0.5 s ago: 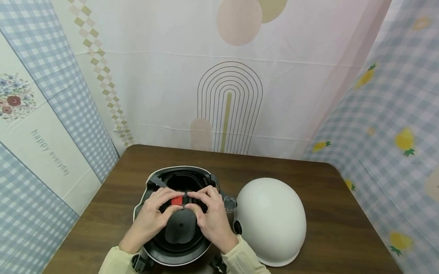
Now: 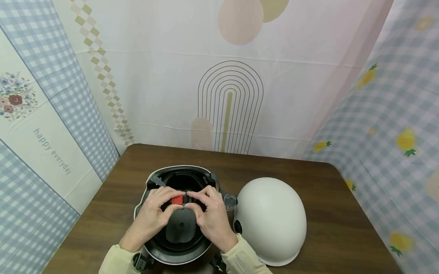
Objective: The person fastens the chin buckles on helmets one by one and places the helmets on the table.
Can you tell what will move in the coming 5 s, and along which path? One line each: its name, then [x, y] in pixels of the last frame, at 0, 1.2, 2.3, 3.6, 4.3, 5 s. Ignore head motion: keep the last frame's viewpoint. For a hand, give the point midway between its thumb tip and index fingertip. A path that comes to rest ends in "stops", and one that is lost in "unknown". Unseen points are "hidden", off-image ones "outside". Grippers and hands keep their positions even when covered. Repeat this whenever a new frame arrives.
left hand: [186, 200] [186, 199] [176, 197] [155, 191] [158, 192] [164, 199]
right hand: [188, 199] [188, 197] [213, 187] [206, 191] [211, 187] [211, 185]

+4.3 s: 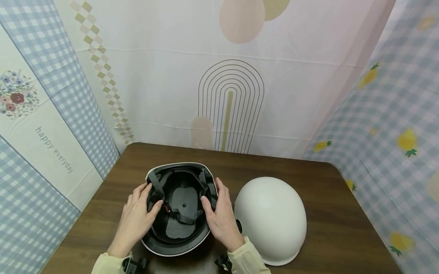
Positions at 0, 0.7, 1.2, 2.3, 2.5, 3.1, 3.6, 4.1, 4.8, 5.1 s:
white helmet with red chin buckle: [178, 209] [182, 207] [181, 205] [185, 210] [185, 212] stops
left hand: [158, 191] [164, 197] [163, 191] [168, 194] [169, 195] [164, 190] [193, 176] [190, 183] stops
right hand: [211, 186] [211, 184] [215, 182] [206, 185] [199, 187] [191, 189] [193, 190] [198, 189] [212, 186] [212, 186]

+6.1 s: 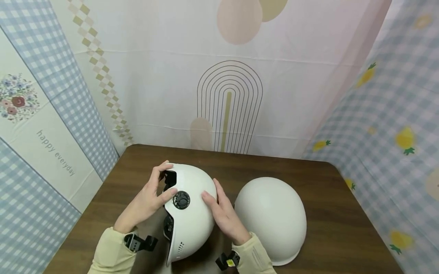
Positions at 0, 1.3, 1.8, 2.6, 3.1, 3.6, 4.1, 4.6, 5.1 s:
white helmet with red chin buckle: [190, 212] [185, 216] stops
left hand: [176, 177] [166, 174] [165, 174] [161, 173] [158, 175] [161, 171] [163, 175] [166, 175] [180, 181]
right hand: [211, 184] [207, 185] [209, 188] [209, 195] [210, 192] unknown

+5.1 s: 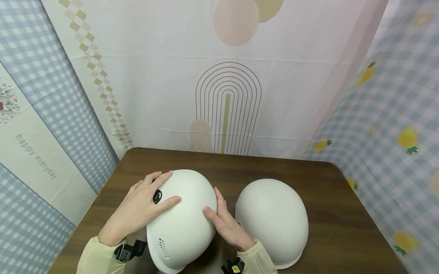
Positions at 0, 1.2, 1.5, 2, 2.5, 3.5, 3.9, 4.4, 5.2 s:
left hand: [178, 184] [181, 188] [180, 189] [179, 188] [178, 188] [178, 189] [176, 190] [174, 196] [173, 195]

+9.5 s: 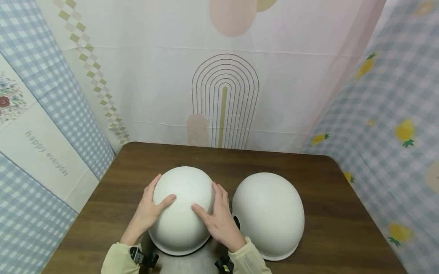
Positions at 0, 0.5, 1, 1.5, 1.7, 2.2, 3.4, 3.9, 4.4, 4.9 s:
left hand: [169, 185] [168, 182] [169, 182] [177, 182] [193, 181] [261, 195] [263, 191] unknown
right hand: [205, 192] [224, 186] [280, 184] [293, 189] [294, 191] [299, 193] stops

